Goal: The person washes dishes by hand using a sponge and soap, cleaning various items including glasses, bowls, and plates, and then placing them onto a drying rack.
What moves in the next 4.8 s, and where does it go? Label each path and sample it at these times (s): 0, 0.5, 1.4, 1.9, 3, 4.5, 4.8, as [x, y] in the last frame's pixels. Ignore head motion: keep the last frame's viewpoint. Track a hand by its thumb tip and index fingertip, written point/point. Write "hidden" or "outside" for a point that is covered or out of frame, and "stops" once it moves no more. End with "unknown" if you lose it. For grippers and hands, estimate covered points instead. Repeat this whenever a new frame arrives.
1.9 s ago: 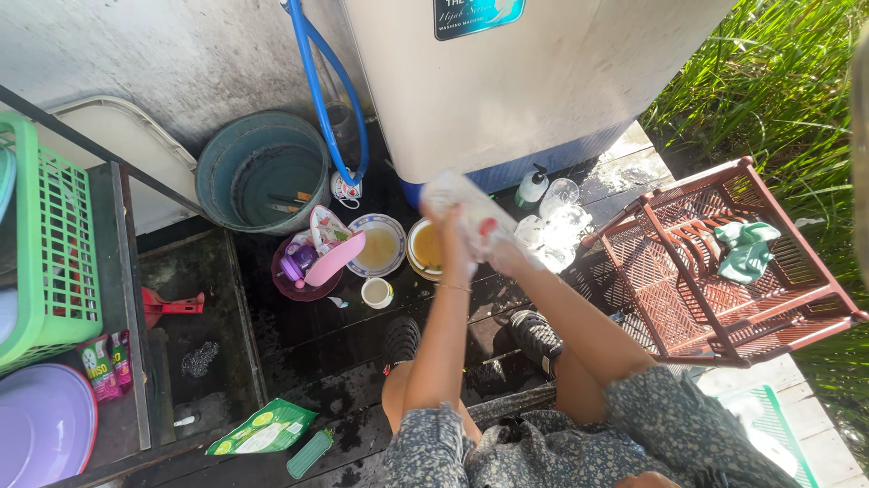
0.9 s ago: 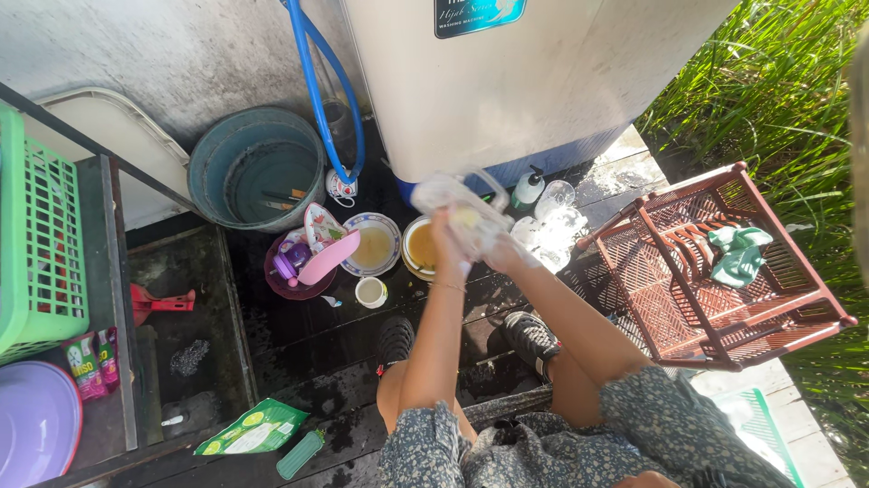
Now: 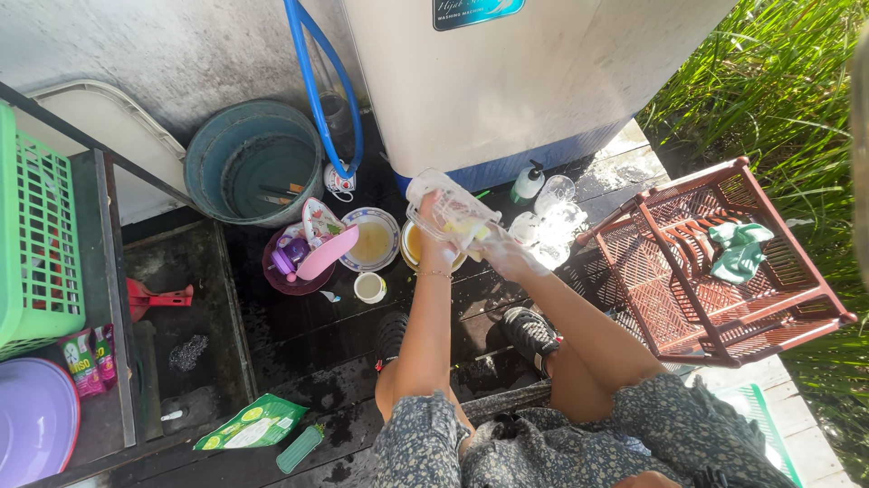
clear glass mug with handle: [451, 210] [450, 219] [495, 204] [445, 192] [446, 218] [477, 226] [470, 222]
yellow sponge: [470, 230] [459, 228] [475, 175] [462, 229] [476, 235] [509, 241] [501, 234]
left hand: [442, 193]/[449, 189] [428, 207]/[439, 202] [468, 202]/[471, 193] [455, 193]/[459, 191] [434, 209]/[452, 202] [461, 216]/[478, 207] [454, 209]/[474, 203]
right hand: [471, 245]/[461, 231] [451, 238]/[444, 223] [471, 195]/[471, 177] [458, 230]/[458, 212] [476, 262]/[468, 240] [495, 188]/[495, 166] [543, 144]/[548, 122]

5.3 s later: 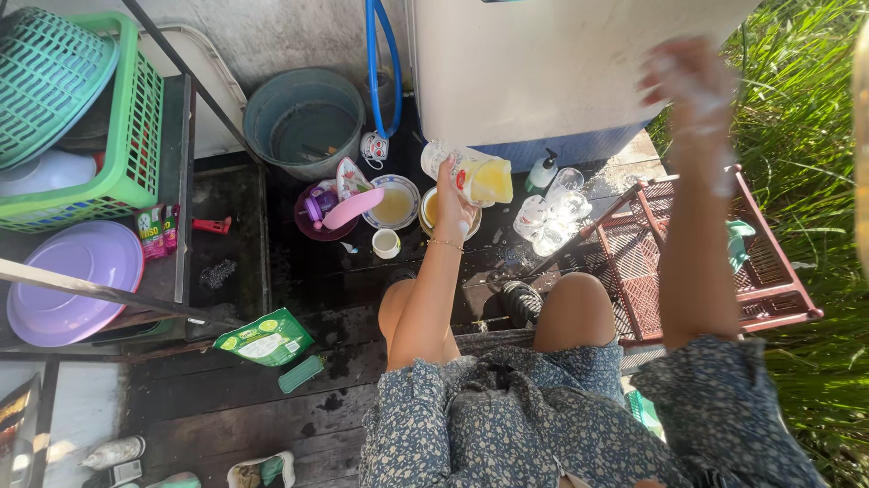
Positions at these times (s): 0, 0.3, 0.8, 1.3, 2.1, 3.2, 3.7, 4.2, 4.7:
clear glass mug with handle: [464, 172] [455, 170] [490, 166] [494, 176] [489, 185] [506, 179] [520, 197] [520, 201] [522, 184]
yellow sponge: [492, 180] [478, 181] [468, 153] [478, 158] [477, 172] [526, 199] [539, 196] [542, 198] [522, 201]
small white bowl: [432, 209] [432, 209] [432, 209] [432, 209] [432, 209] [432, 209] [432, 209] [432, 209] [450, 209]
left hand: [449, 158]/[467, 159] [443, 159]/[463, 160] [487, 160]/[489, 161] [499, 163]/[459, 147] [502, 174]/[473, 146] [492, 173]/[494, 173] [453, 207]/[450, 205] [427, 219]/[426, 214] [431, 219]/[427, 210]
right hand: [625, 74]/[632, 66] [492, 168]/[494, 163] [478, 186]/[483, 174] [477, 192]/[477, 176] [472, 211]/[480, 178] [511, 214]/[522, 180] [535, 196]/[535, 191] [536, 196]/[542, 191] [517, 195]/[520, 184]

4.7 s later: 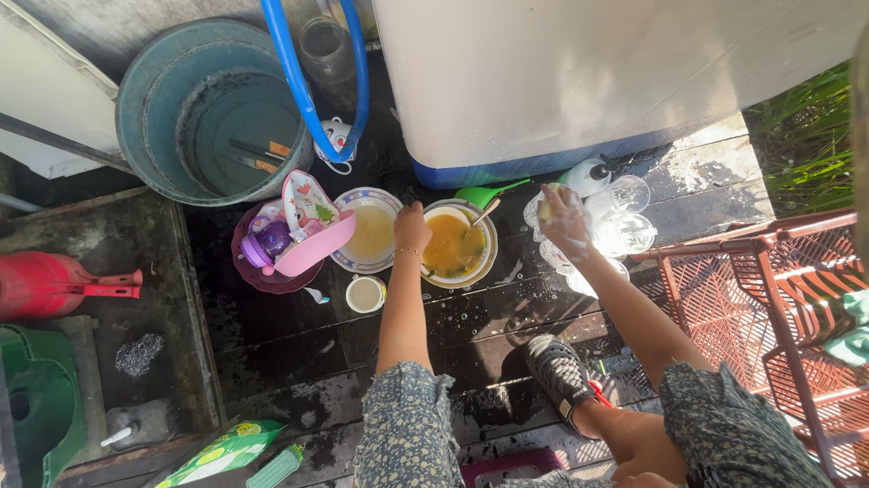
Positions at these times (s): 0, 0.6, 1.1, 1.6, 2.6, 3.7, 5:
yellow sponge: [547, 210] [520, 186] [531, 228] [523, 229] [510, 232] [521, 264] [529, 221]
small white bowl: [452, 240] [470, 227] [584, 331] [565, 330] [575, 324] [586, 343] [575, 340]
left hand: [422, 223]/[417, 211] [448, 206]/[443, 179] [484, 221]/[487, 207] [491, 223]/[495, 213] [485, 229]/[485, 215] [502, 235]/[500, 221] [486, 227]/[489, 214]
right hand: [541, 202]/[545, 185] [512, 202]/[510, 196] [526, 253]/[520, 209] [533, 275]/[520, 242] [515, 258]/[515, 241] [528, 279]/[524, 251] [540, 260]/[531, 233]

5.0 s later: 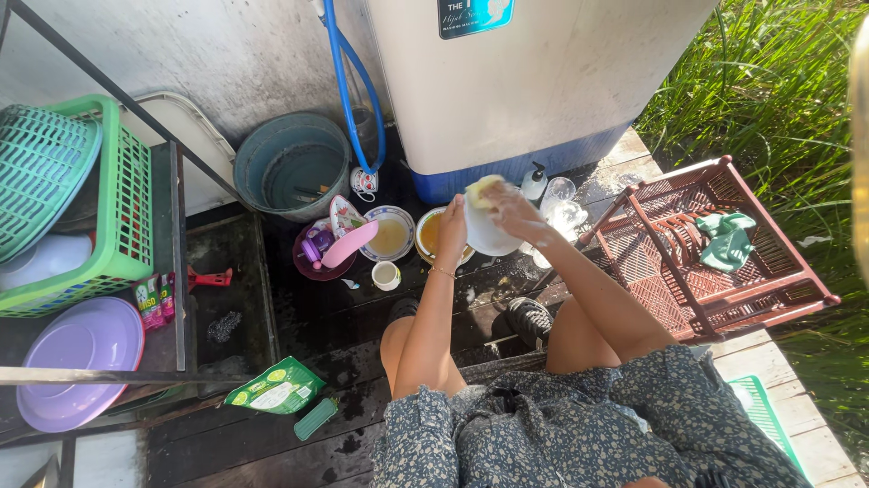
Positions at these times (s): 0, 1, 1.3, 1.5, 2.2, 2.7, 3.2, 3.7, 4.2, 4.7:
yellow sponge: [483, 191] [481, 193] [468, 233] [475, 233] [499, 179] [497, 195] [503, 197] [501, 188] [488, 209] [513, 177]
small white bowl: [493, 220] [488, 220] [482, 224] [479, 217] [493, 215] [491, 215] [491, 221] [482, 209] [473, 208] [489, 217]
left hand: [455, 196]/[461, 196] [453, 196]/[458, 195] [445, 194]/[463, 201] [441, 195]/[476, 205] [475, 192]/[484, 196] [483, 191]/[484, 194] [482, 195]/[482, 193] [452, 184]/[466, 193] [447, 185]/[459, 190] [456, 189]/[465, 193]
right hand: [495, 216]/[488, 201] [492, 227]/[477, 213] [490, 264]/[471, 239] [488, 250]/[471, 227] [491, 187]/[486, 172] [490, 194]/[490, 187] [492, 187]/[488, 172] [510, 194]/[510, 181] [501, 211]/[492, 206] [511, 193]/[502, 191]

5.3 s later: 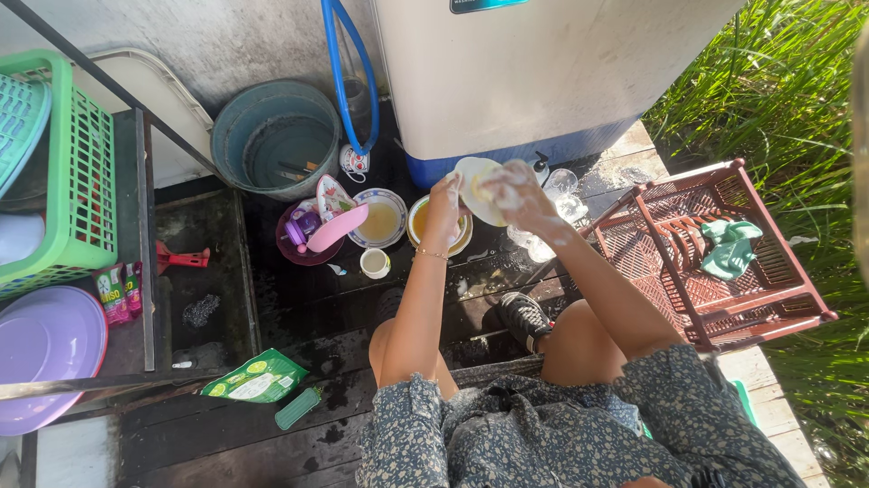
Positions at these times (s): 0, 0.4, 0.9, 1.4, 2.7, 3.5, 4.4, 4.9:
yellow sponge: [485, 188] [477, 196] [475, 205] [477, 203] [507, 183] [502, 269] [550, 169] [558, 167]
small white bowl: [483, 191] [481, 185] [487, 178] [476, 185] [492, 200] [486, 294] [489, 285] [489, 285]
left hand: [455, 175]/[468, 173] [465, 179]/[475, 176] [439, 170]/[450, 162] [440, 178]/[448, 173] [461, 176]/[471, 177] [472, 251]/[471, 242] [467, 210]/[473, 201] [486, 204]/[483, 198]
right hand: [493, 195]/[485, 200] [483, 203]/[479, 206] [488, 215]/[479, 208] [493, 222]/[486, 214] [505, 194]/[504, 183] [511, 283]/[508, 283] [542, 176]/[559, 156] [551, 170]/[560, 160]

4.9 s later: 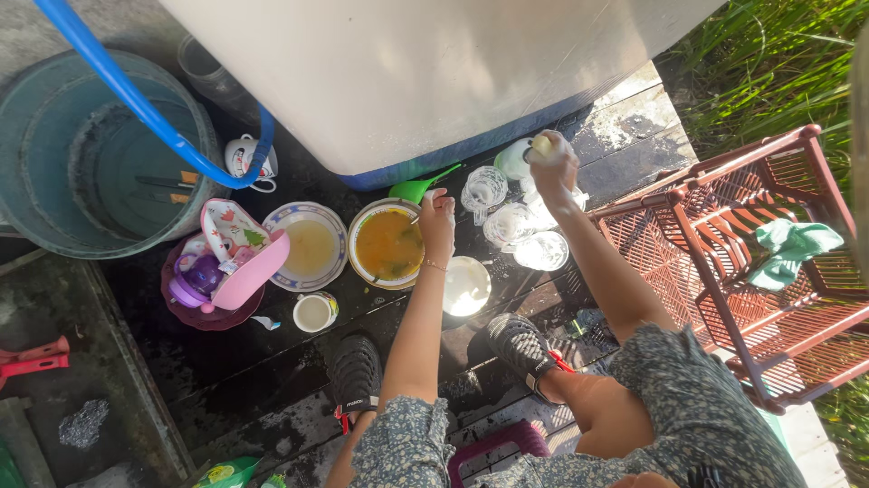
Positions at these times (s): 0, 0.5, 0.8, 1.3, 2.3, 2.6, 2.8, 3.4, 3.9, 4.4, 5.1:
yellow sponge: [542, 145] [492, 192] [467, 205] [497, 205] stops
soap bottle with black pump: [513, 160] [470, 228] [458, 228] [471, 213] [462, 200] [467, 204] [463, 200] [461, 200] [460, 204] [460, 204] [466, 219]
left hand: [452, 200]/[448, 192] [451, 210]/[452, 210] [450, 214]/[455, 211] [485, 215]/[474, 213] [466, 177]/[457, 177] [470, 181]/[462, 185] [468, 171]/[462, 183] [466, 173]/[457, 184] [469, 178]/[456, 179] [468, 183]/[461, 190] [424, 198]/[421, 193]
right hand: [533, 150]/[544, 134] [483, 209]/[488, 188] [458, 212]/[469, 192] [504, 213]/[489, 198] [483, 212]/[498, 172] [490, 200]/[505, 171] [488, 196]/[501, 174] [510, 173]/[495, 178] [504, 175]/[490, 178] [509, 175]/[489, 184] [495, 213]/[489, 192]

